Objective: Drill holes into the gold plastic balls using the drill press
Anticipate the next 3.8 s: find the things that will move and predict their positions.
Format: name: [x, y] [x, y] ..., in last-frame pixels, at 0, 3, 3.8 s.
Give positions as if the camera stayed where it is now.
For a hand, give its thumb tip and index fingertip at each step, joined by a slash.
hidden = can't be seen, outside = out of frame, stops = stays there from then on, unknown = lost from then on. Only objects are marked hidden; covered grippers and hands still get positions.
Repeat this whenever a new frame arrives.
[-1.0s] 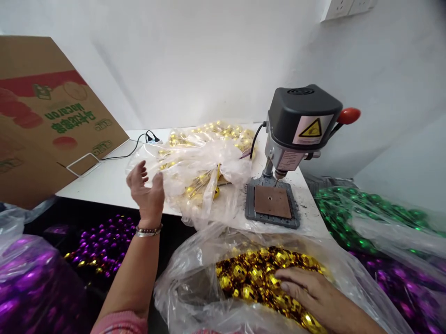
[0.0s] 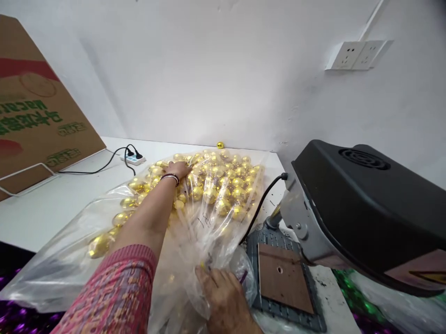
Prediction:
clear plastic bag of gold balls: [185, 218] [176, 195] [179, 191]
left hand: [193, 169]/[186, 165] [116, 232]/[87, 221] [158, 230]/[157, 216]
right hand: [205, 293]/[197, 268] [183, 147]/[203, 132] [217, 163]/[227, 153]

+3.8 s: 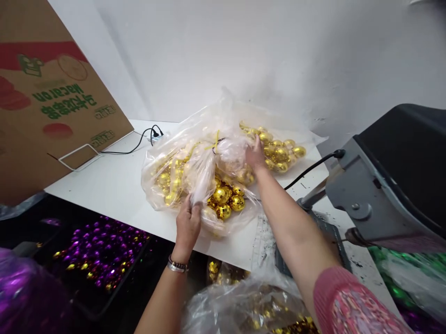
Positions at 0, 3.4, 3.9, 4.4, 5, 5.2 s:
clear plastic bag of gold balls: [213, 167] [235, 180] [234, 180] [230, 188] stops
gold plastic ball: hidden [273, 215] [273, 215] [266, 228] [275, 231] [303, 240]
left hand: [195, 202]/[192, 190] [213, 235]/[203, 220] [227, 226]/[227, 231] [271, 238]/[269, 221] [287, 247]/[277, 221] [313, 258]/[301, 229]
right hand: [248, 139]/[259, 129] [234, 233]/[244, 210] [231, 243]/[230, 220] [234, 261]/[227, 251] outside outside

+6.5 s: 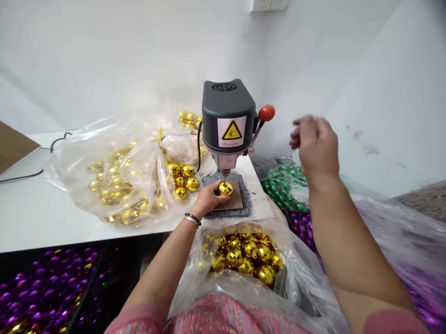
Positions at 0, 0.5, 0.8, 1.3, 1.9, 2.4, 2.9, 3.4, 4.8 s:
drill press lever with red knob: [266, 113] [269, 118] [270, 163] [267, 176] [273, 149] [273, 137] [273, 138] [274, 140] [261, 182]
gold plastic ball: [192, 185] [192, 185] [192, 185] [192, 185] [192, 185] [192, 183] [209, 186] [223, 186] [226, 189]
left hand: [229, 198]/[226, 182] [229, 198]/[225, 181] [229, 198]/[227, 182] [230, 199]/[226, 181] [230, 198]/[226, 185] [195, 185]/[193, 180] [208, 186]/[206, 182] [226, 191]/[220, 182] [230, 198]/[225, 182]
right hand: [304, 114]/[289, 125] [262, 97]/[264, 121] [266, 151]/[264, 156] [268, 168]/[259, 155] [277, 138]/[263, 132] [278, 117]/[260, 118] [278, 118]/[261, 120] [273, 118]/[261, 122] [264, 180]/[255, 166]

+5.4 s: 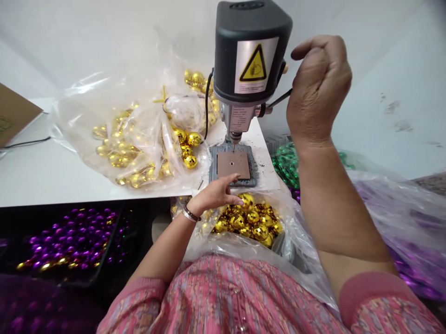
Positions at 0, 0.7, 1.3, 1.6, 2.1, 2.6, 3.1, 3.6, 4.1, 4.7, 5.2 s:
drill press lever with red knob: [305, 83] [302, 94] [302, 74] [299, 53] [294, 52] [292, 94] [289, 137] [283, 141] [300, 89] [301, 93] [301, 98]
gold plastic ball: [190, 161] [195, 161] [217, 159] [225, 157] [227, 157] [233, 158] [233, 159] [233, 159] [230, 161] hidden hidden
left hand: [239, 198]/[237, 175] [199, 165]/[195, 154] [218, 154]/[217, 150] [233, 158]/[229, 154] [233, 159]/[229, 151] [237, 165]/[232, 149] [238, 166]/[234, 151] [237, 166]/[235, 151] [236, 170]/[232, 158] [193, 136]/[193, 132] [202, 141]/[195, 135]
right hand: [316, 47]/[287, 54] [317, 57]/[286, 68] [315, 38]/[286, 57] [307, 21]/[284, 44] [308, 18]/[279, 45] unknown

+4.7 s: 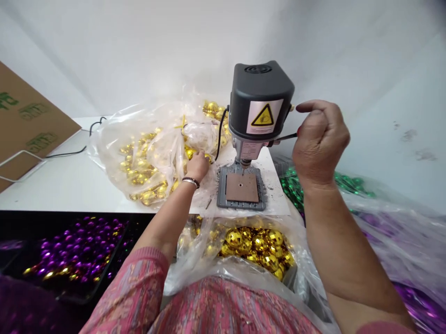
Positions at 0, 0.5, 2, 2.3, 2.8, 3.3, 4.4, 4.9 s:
drill press lever with red knob: [308, 133] [307, 137] [304, 100] [308, 144] [296, 170] [284, 176] [307, 130] [307, 132]
gold plastic ball: [206, 159] [209, 162] [242, 180] [242, 180] [242, 180] [241, 180] hidden hidden
gold plastic ball: [190, 153] [190, 153] [190, 153] [190, 153] [190, 153] [190, 153] [205, 160] [219, 172]
left hand: [207, 157]/[206, 153] [214, 161]/[208, 155] [247, 188]/[242, 172] [247, 189]/[243, 173] [248, 189]/[243, 173] [247, 188]/[245, 176] [204, 166]/[204, 157] [216, 170]/[218, 165]
right hand: [320, 112]/[294, 107] [319, 115]/[294, 111] [305, 79]/[286, 95] [307, 127]/[290, 114] [296, 162]/[285, 143] [292, 171]/[282, 155] [321, 108]/[294, 107] [323, 109]/[294, 110]

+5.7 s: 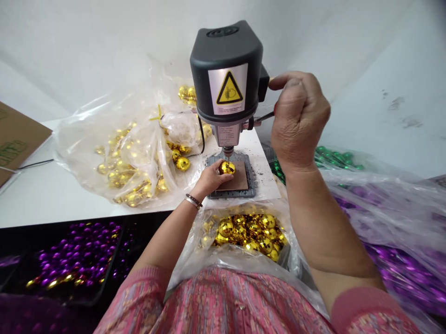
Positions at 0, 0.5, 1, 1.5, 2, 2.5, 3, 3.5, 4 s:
drill press lever with red knob: [284, 108] [283, 136] [273, 154] [267, 160] [286, 102] [283, 106] [280, 70] [278, 70] [288, 92]
gold plastic ball: [227, 169] [229, 170] [228, 170] [228, 169] [230, 203] hidden hidden hidden hidden
gold plastic ball: [183, 163] [183, 163] [183, 163] [183, 163] [183, 163] [186, 163] [219, 165] [229, 169] [230, 169]
left hand: [232, 176]/[227, 162] [234, 178]/[228, 160] [235, 178]/[229, 161] [234, 178]/[229, 162] [221, 187]/[220, 172] [192, 166]/[184, 162] [224, 169]/[224, 165] [232, 176]/[228, 162] [234, 178]/[230, 161]
right hand: [300, 71]/[267, 84] [283, 121]/[265, 108] [277, 146]/[263, 129] [273, 153]/[261, 137] [300, 74]/[270, 73] [295, 79]/[268, 80] [281, 46]/[261, 62] [282, 42]/[260, 64] [284, 67]/[261, 69]

